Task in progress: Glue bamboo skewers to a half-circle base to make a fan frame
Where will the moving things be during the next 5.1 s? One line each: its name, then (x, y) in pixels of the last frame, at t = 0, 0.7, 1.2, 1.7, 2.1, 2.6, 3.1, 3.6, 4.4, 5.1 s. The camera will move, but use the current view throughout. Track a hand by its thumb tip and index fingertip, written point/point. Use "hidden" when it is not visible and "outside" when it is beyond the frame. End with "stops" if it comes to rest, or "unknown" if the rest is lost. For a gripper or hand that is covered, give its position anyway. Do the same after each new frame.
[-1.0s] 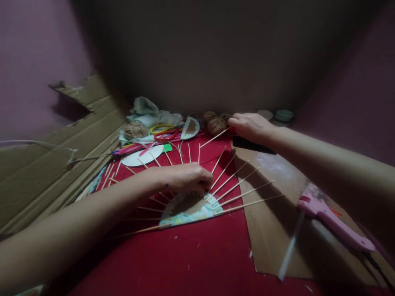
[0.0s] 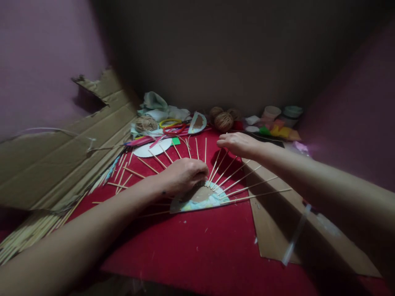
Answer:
bamboo skewer: (215, 164) (208, 174) (171, 127) (162, 131) (167, 133) (166, 131) (164, 130) (162, 130) (187, 139) (215, 154)
pink hot glue gun: hidden hidden (325, 203) (273, 195) (238, 189) (232, 192) (228, 192) (222, 191) (319, 196) (328, 209)
left hand: (204, 177)/(205, 179) (215, 172)/(205, 180) (182, 143)/(178, 149) (176, 142)/(173, 149) (180, 149)/(176, 158) (181, 150)/(178, 160) (180, 150)/(178, 159) (179, 149)/(177, 161) (196, 154)/(191, 163) (217, 162)/(215, 167)
right hand: (226, 145)/(223, 152) (246, 142)/(229, 144) (301, 209)/(279, 178) unknown

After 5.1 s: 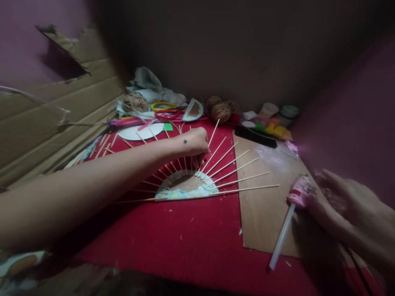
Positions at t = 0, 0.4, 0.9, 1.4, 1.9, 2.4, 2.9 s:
left hand: (210, 153)/(207, 158) (210, 157)/(208, 160) (205, 150)/(204, 147) (185, 153)/(184, 158) (188, 173)/(192, 177) (193, 181)/(198, 179) (188, 168)/(188, 171)
right hand: (311, 191)/(312, 174) (236, 182)/(222, 176) (214, 183)/(199, 176) (205, 185)/(193, 176) (209, 180)/(200, 179) (208, 180)/(196, 179) (206, 182)/(195, 179)

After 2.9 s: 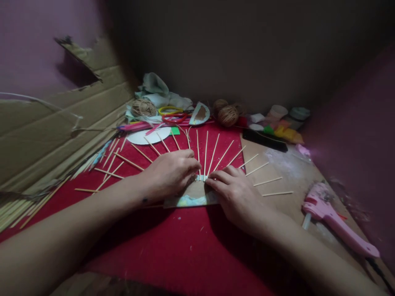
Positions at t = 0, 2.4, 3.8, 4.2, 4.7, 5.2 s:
left hand: (197, 173)/(196, 176) outside outside outside (72, 191)/(74, 188) (209, 197)/(208, 187)
right hand: (216, 188)/(204, 184) (245, 202)/(245, 194) (243, 195)/(243, 198) (242, 193)/(242, 198) (241, 191)/(245, 199) (251, 184)/(256, 201)

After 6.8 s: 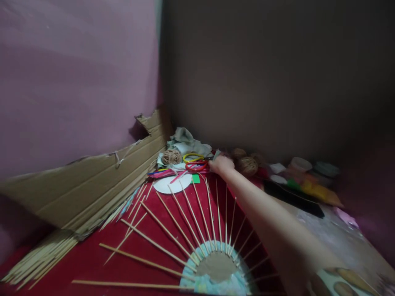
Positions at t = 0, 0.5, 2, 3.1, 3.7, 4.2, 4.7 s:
fabric-edged cardboard half-circle: (217, 156) (237, 154) (296, 275) outside outside outside hidden
right hand: (209, 161)/(221, 156) (238, 167)/(248, 140) outside/(313, 236) outside/(321, 237) outside/(332, 249) outside/(325, 248) outside

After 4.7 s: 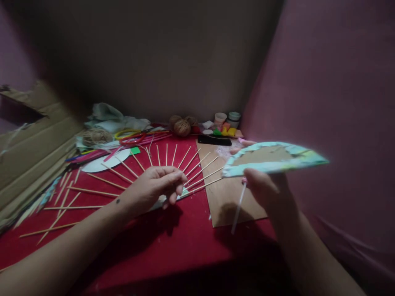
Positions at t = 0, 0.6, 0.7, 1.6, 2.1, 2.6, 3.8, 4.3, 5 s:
pink hot glue gun: (255, 182) (255, 182) (255, 185) (205, 179) (162, 155) hidden (167, 170) stops
fabric-edged cardboard half-circle: (272, 158) (304, 187) (305, 191) (342, 183) (258, 137) (231, 142) (232, 146) (231, 146) (229, 149)
left hand: (186, 175)/(186, 186) (272, 226)/(269, 207) (267, 205)/(265, 190) (235, 187)/(227, 182) (185, 172)/(177, 191) unknown
right hand: (241, 169)/(247, 143) (298, 189)/(283, 180) (300, 194)/(285, 183) (335, 194)/(306, 165) (244, 145)/(246, 125) (221, 147)/(224, 130) (221, 152)/(222, 134) (220, 153)/(220, 135) (219, 153)/(219, 138)

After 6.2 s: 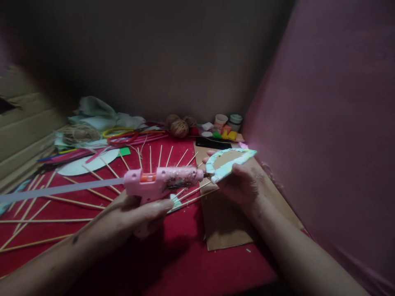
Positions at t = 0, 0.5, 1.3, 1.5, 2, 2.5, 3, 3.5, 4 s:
pink hot glue gun: (158, 183) (156, 185) (156, 187) (161, 188) (156, 189) (154, 191) (159, 191) (154, 189) (162, 192)
left hand: (175, 202)/(155, 226) (175, 205)/(166, 214) (175, 207)/(161, 226) (178, 207)/(162, 220) (176, 210)/(158, 232) (171, 214)/(155, 227) (173, 214)/(154, 238) (172, 208)/(165, 223) (179, 212)/(157, 231)

